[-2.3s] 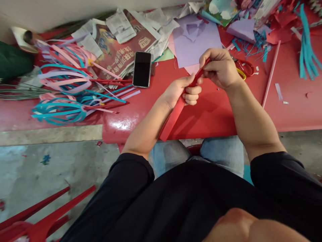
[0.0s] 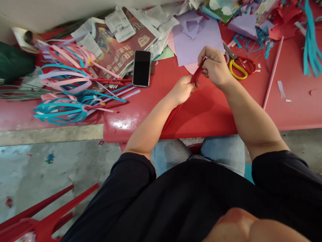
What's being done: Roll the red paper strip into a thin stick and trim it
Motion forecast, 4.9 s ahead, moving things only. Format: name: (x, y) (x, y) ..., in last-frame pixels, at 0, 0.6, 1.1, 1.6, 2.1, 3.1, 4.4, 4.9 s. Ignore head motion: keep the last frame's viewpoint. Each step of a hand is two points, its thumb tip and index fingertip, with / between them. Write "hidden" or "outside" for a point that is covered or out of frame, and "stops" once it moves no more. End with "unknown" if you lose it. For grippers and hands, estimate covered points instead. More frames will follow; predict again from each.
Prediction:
red paper strip: (187, 91) (194, 73) (190, 69) (194, 64) (195, 63) (187, 70) (198, 61) (208, 56)
left hand: (192, 84)/(197, 86) (191, 79)/(193, 78) (185, 74)/(185, 76) (189, 69)/(189, 71) (189, 69)/(189, 70) (191, 68)/(190, 73) (192, 71)/(190, 70) (194, 70)/(190, 74)
right hand: (196, 64)/(202, 64) (210, 45)/(221, 51) (210, 43)/(220, 49) (190, 61)/(196, 63) (192, 59)/(194, 66) (191, 58)/(197, 66) (236, 22)/(228, 40) (189, 61)/(195, 66)

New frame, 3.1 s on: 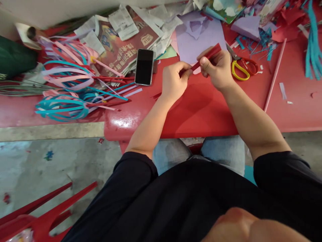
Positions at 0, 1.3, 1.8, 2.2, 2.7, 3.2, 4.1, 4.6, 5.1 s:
red paper strip: (190, 70) (201, 61) (212, 57) (237, 39) (243, 35) (237, 35) (238, 35) (221, 48) (194, 68)
right hand: (195, 57)/(201, 66) (241, 23)/(232, 41) (193, 60)/(198, 66) (192, 62)/(199, 68) (192, 62)/(197, 67) (188, 63)/(199, 69) (191, 59)/(200, 69) stops

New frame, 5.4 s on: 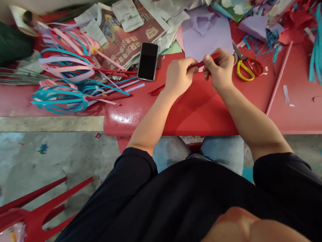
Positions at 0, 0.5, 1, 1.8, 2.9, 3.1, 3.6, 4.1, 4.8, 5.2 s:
red paper strip: (190, 70) (188, 70) (191, 70) (213, 50) (253, 32) (250, 33) (246, 35) (215, 55) (192, 71) (193, 72)
left hand: (193, 68)/(198, 70) (195, 67)/(196, 75) (193, 70)/(193, 74) (188, 67)/(189, 68) (199, 63)/(196, 70) (193, 65)/(194, 73) (194, 68)/(194, 75) (193, 70)/(194, 76) unknown
right hand: (206, 49)/(212, 63) (195, 59)/(201, 69) (200, 60)/(207, 68) (222, 35)/(222, 51) (197, 54)/(205, 68) (201, 50)/(207, 67) (202, 50)/(207, 69) (201, 54)/(205, 70) (197, 54)/(205, 65) (202, 54)/(206, 58)

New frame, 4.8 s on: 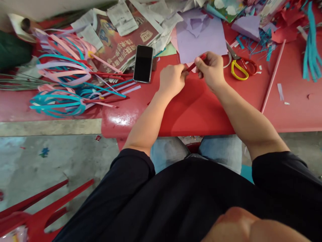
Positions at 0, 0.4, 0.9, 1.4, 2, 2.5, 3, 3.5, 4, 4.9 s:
red paper strip: (185, 73) (187, 73) (186, 72) (204, 70) (209, 96) (210, 103) (210, 101) (211, 102) (213, 103) (213, 104)
scissors with yellow and red handles: (238, 63) (238, 63) (238, 63) (238, 63) (238, 63) (252, 78) (251, 90) (193, 145) (191, 124) (243, 93)
right hand: (189, 56)/(198, 66) (195, 56)/(199, 60) (197, 58)/(201, 61) (233, 49)/(227, 54) (242, 60)/(247, 55) (238, 78)/(251, 75) (242, 79)/(251, 77) (204, 100)/(218, 113) (200, 107)/(208, 112) (233, 82)/(245, 88)

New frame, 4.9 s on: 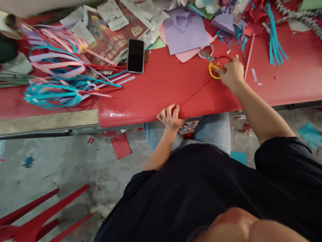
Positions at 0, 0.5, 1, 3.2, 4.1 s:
red paper strip: (200, 89) (199, 87) (211, 95) (180, 96) (186, 92)
scissors with yellow and red handles: (215, 63) (235, 55) hidden (178, 86) hidden
left hand: (191, 115)/(178, 108) (190, 115)/(177, 107) (197, 104)/(206, 100) (174, 100)/(178, 97) (174, 100)/(180, 98)
right hand: (215, 70)/(225, 74) (235, 60)/(244, 63) unknown

